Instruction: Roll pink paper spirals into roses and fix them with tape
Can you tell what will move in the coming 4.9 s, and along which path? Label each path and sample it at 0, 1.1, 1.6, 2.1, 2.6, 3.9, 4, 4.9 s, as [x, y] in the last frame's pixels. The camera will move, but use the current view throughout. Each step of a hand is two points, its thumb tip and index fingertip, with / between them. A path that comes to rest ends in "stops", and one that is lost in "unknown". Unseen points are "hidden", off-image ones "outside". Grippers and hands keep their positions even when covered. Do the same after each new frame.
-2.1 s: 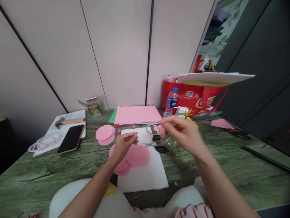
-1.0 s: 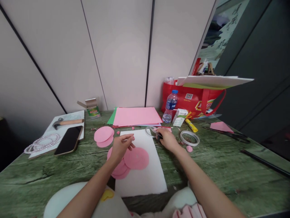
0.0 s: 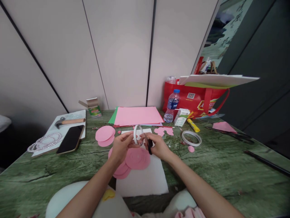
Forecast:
thin white tape roll: [138, 134] [145, 139] [142, 134] [136, 135] [137, 134] [142, 135] stops
small black-handled scissors: [150, 144] [156, 137] [158, 140] [149, 147] [155, 139] [155, 144] [156, 141] [151, 142]
left hand: [136, 135]/[138, 132] [143, 140]/[143, 137] [138, 141]/[142, 136] [136, 134]/[138, 131] [138, 138]/[141, 134] [141, 140]/[143, 136] [140, 139]/[142, 135] [139, 137]/[140, 134]
right hand: [146, 144]/[145, 146] [150, 133]/[148, 129] [149, 137]/[148, 134] [141, 148]/[141, 146] [146, 138]/[145, 134] [146, 142]/[145, 139] [148, 140]/[146, 135] [142, 141]/[147, 143]

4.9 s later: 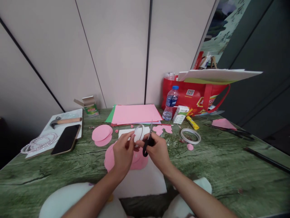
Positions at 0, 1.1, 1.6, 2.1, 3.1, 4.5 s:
thin white tape roll: [139, 134] [136, 133] [135, 133] [127, 131] [131, 134] [144, 146]
small black-handled scissors: [148, 142] [151, 142] [147, 144] [148, 140] [148, 138] [166, 141]
left hand: [135, 137]/[136, 134] [134, 140]/[137, 133] [132, 137]/[133, 132] [123, 131]/[123, 127] [126, 133]/[127, 130] [140, 144]/[145, 141]
right hand: [138, 142]/[144, 143] [140, 140]/[144, 141] [137, 143]/[141, 143] [145, 141]/[145, 134] [148, 138]/[144, 134] [171, 140]/[166, 139]

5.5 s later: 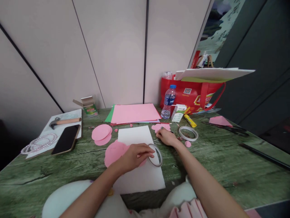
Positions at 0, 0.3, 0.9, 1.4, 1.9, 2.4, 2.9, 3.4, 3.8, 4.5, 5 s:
thin white tape roll: [155, 156] [159, 158] [174, 167] stops
left hand: [153, 155]/[157, 158] [149, 147]/[152, 146] [140, 138]/[143, 137] [141, 139]/[144, 138] [142, 140]/[144, 138] [139, 137]/[141, 134] [139, 137]/[141, 134] [139, 138]/[141, 135] [139, 137]/[140, 135] [140, 138]/[140, 135] [137, 137]/[138, 133]
right hand: [157, 135]/[158, 137] [153, 132]/[154, 135] [149, 134]/[148, 138] [143, 139]/[142, 144] [144, 141]/[143, 144] [140, 138]/[146, 139] [142, 137]/[148, 137] [141, 137]/[144, 136] [141, 136]/[143, 136] [140, 137]/[139, 138] [143, 136]/[143, 138]

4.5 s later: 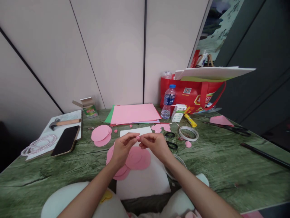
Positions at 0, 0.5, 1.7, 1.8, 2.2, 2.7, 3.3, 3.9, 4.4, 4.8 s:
left hand: [139, 139]/[139, 136] [136, 138]/[137, 133] [135, 137]/[137, 131] [135, 137]/[137, 129] [137, 137]/[138, 130] [138, 138]/[139, 136] [139, 141]/[141, 138] [137, 141]/[140, 138] [139, 143]/[140, 138] [136, 143]/[137, 139]
right hand: [139, 138]/[138, 139] [142, 136]/[142, 139] [142, 139]/[139, 140] [142, 140]/[140, 140] [143, 140]/[140, 140] [143, 140]/[140, 141] [142, 142]/[140, 141] [142, 142]/[134, 138] [142, 142]/[137, 140] [137, 144]/[136, 141]

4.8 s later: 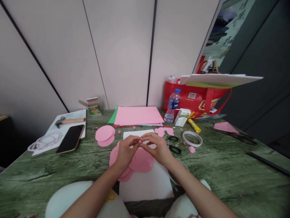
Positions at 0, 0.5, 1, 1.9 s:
small rolled pink paper rose: [140, 142] [142, 143] [145, 142] [138, 126]
left hand: [141, 144]/[142, 140] [143, 143]/[146, 141] [144, 144]/[142, 133] [134, 144]/[139, 137]
right hand: [142, 146]/[141, 142] [144, 147]/[143, 144] [145, 145]/[142, 138] [136, 128]/[138, 128]

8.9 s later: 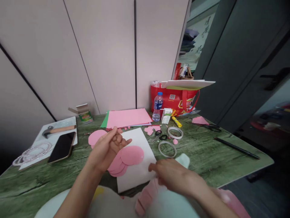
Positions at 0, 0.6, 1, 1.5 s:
spiral-cut pink paper circle: [132, 155] [132, 155] [129, 153] [134, 148]
left hand: [118, 128]/[121, 134] [120, 137]/[119, 135] [123, 140]/[121, 137] [128, 146]/[126, 143]

